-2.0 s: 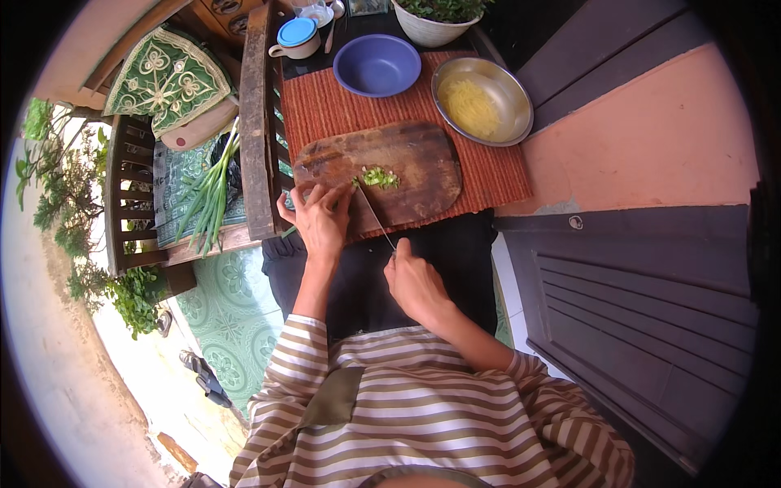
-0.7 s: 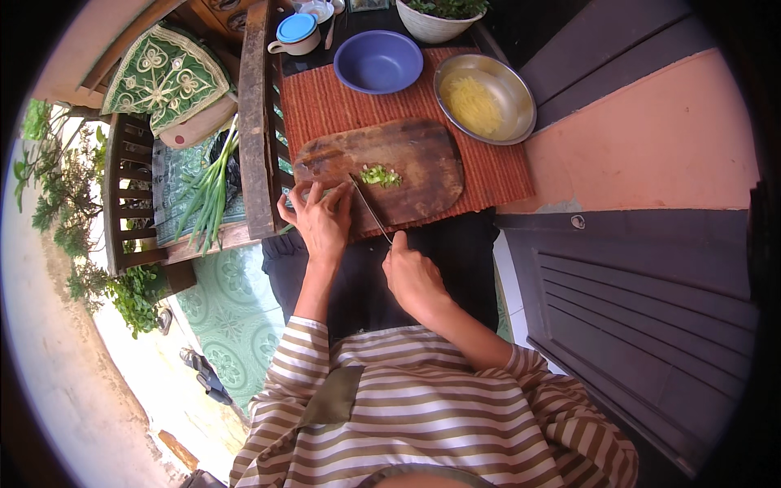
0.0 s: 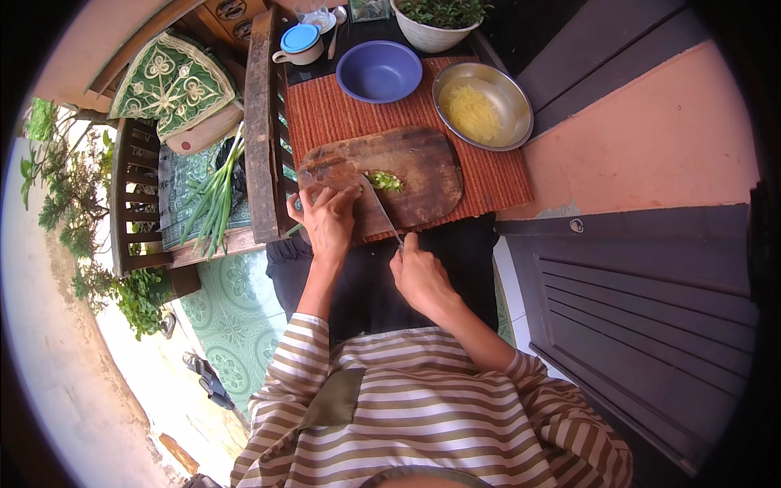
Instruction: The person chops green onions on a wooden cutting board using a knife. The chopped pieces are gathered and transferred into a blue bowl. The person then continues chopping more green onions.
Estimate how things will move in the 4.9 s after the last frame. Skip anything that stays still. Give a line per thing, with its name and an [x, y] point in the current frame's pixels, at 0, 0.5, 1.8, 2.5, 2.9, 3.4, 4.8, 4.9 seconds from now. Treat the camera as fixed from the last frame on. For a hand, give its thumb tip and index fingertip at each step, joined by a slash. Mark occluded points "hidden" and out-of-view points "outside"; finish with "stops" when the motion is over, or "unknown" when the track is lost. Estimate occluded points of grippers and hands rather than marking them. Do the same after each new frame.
right hand: [397, 254]/[409, 249] [396, 259]/[408, 253] [395, 258]/[407, 253] [388, 257]/[399, 251] [397, 268]/[410, 264] [394, 256]/[405, 246] stops

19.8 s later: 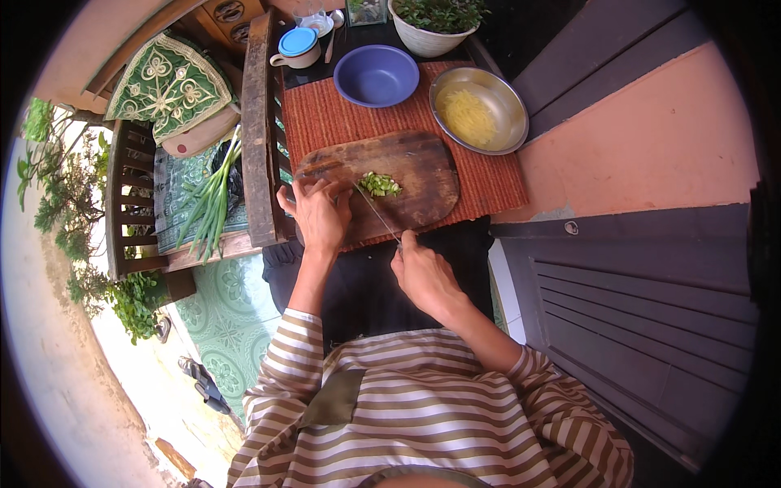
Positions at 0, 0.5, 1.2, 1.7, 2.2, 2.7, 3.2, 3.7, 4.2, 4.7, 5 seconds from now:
right hand: [399, 256]/[411, 245] [407, 258]/[410, 252] [394, 261]/[405, 256] [394, 255]/[406, 246] [398, 259]/[403, 252] [388, 259]/[399, 253] [393, 256]/[404, 248] [393, 262]/[404, 253] [388, 258]/[395, 251] [390, 258]/[401, 249] [390, 259]/[402, 246]

